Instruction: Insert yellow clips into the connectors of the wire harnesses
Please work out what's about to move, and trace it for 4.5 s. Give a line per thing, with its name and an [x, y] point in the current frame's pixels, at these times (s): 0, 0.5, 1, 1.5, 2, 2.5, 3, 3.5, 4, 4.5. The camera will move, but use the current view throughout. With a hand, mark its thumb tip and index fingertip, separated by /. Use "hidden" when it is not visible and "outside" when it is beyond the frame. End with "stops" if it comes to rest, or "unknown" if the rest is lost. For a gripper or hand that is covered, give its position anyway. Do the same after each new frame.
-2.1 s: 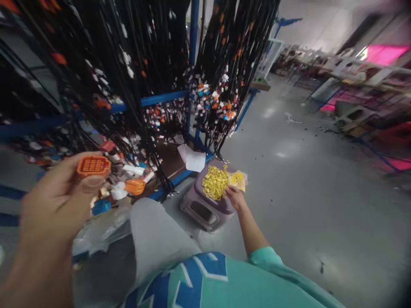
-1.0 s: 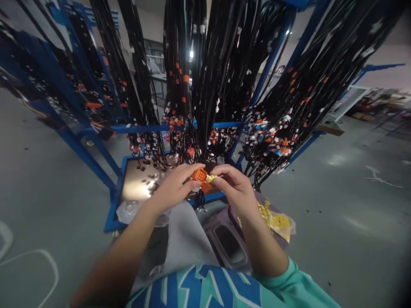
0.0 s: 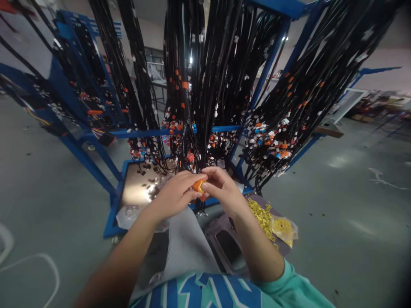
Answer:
yellow grid-shaped clip: [201, 186] [202, 188] [204, 189] [204, 190] [203, 191] [202, 193] [201, 192] [201, 190] [192, 186] [206, 204]
left hand: [199, 189]/[208, 180] [200, 190]/[210, 183] [201, 190]/[208, 189] [202, 193]/[207, 189] [199, 192]/[206, 189] [198, 194]/[206, 190] [199, 194]/[203, 185] [199, 194]/[204, 182] [195, 194]/[197, 177] [204, 209]/[211, 194]
right hand: [201, 185]/[203, 173] [201, 187]/[201, 175] [202, 189]/[199, 175] [200, 196]/[199, 176] [203, 193]/[200, 175] [201, 194]/[200, 178] [203, 191]/[197, 177] [202, 197]/[199, 176] [207, 187]/[206, 173] [197, 156]/[199, 149]

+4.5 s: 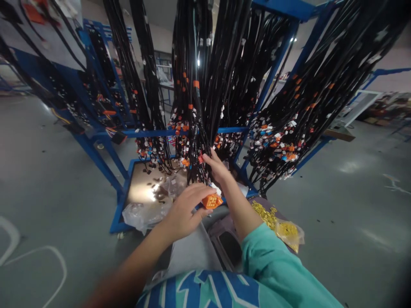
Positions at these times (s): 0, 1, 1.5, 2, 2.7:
black wire harness with orange, white and blue connectors: [207, 192] [198, 189] [188, 182] [178, 182] [130, 177]
yellow grid-shaped clip: [212, 201] [174, 190] [156, 185] hidden hidden
left hand: [210, 206]/[216, 192] [189, 181]/[190, 186] [171, 169]/[168, 174] [163, 174]/[163, 180] [73, 169]/[79, 175]
right hand: [203, 155]/[204, 149] [200, 147]/[195, 159] unknown

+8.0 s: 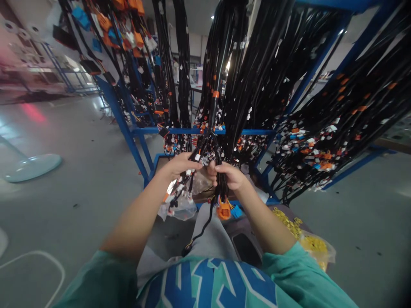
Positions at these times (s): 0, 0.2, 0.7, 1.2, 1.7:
black wire harness with red, white and blue connectors: [204, 181] [197, 186] [197, 191] [198, 195] [197, 196]
left hand: [202, 168]/[200, 164] [195, 166]/[207, 169] [199, 196]/[207, 191] [206, 204]/[208, 193] [196, 209]/[205, 192]
right hand: [214, 168]/[216, 170] [207, 170]/[210, 171] [206, 170]/[208, 164] [208, 174]/[209, 167] [205, 181]/[208, 163]

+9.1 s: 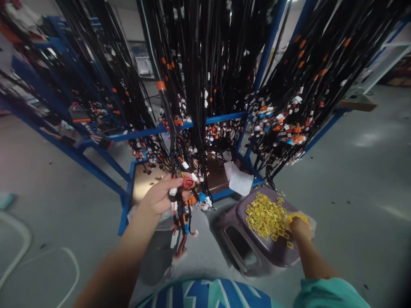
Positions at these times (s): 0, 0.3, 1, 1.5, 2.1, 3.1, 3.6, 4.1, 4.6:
black wire harness with red, white and blue connectors: [185, 195] [182, 196] [183, 197] [182, 199] [183, 200] [180, 203] [177, 202] [168, 207] [165, 207]
small yellow clip: hidden hidden [238, 183] [213, 189] [192, 185] [190, 185] [189, 185] [170, 188] hidden
left hand: [187, 183]/[190, 177] [185, 183]/[188, 178] [185, 183]/[187, 177] [188, 184]/[189, 178] [188, 184]/[190, 178] [188, 189]/[192, 184] [185, 186]/[189, 184] [169, 182]/[174, 185] [167, 218]/[163, 211]

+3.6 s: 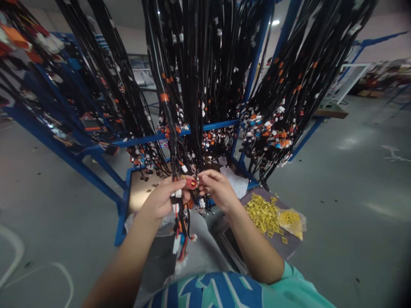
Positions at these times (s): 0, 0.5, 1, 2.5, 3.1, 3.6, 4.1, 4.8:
black wire harness with red, white and blue connectors: [184, 197] [175, 202] [171, 203] [186, 201] [163, 207] [169, 212] [182, 209] [180, 211]
small yellow clip: [193, 182] [177, 185] hidden hidden hidden hidden hidden hidden
small yellow clip: hidden hidden hidden hidden hidden hidden [211, 229] [200, 225]
left hand: [190, 183]/[192, 181] [176, 180]/[180, 183] [174, 212]/[169, 208] [192, 222]/[196, 217] [172, 217]/[169, 214] [179, 209]/[177, 210] [189, 213]/[187, 208] [188, 210]/[187, 207]
right hand: [201, 177]/[199, 177] [184, 189]/[181, 188] [178, 189]/[183, 190] unknown

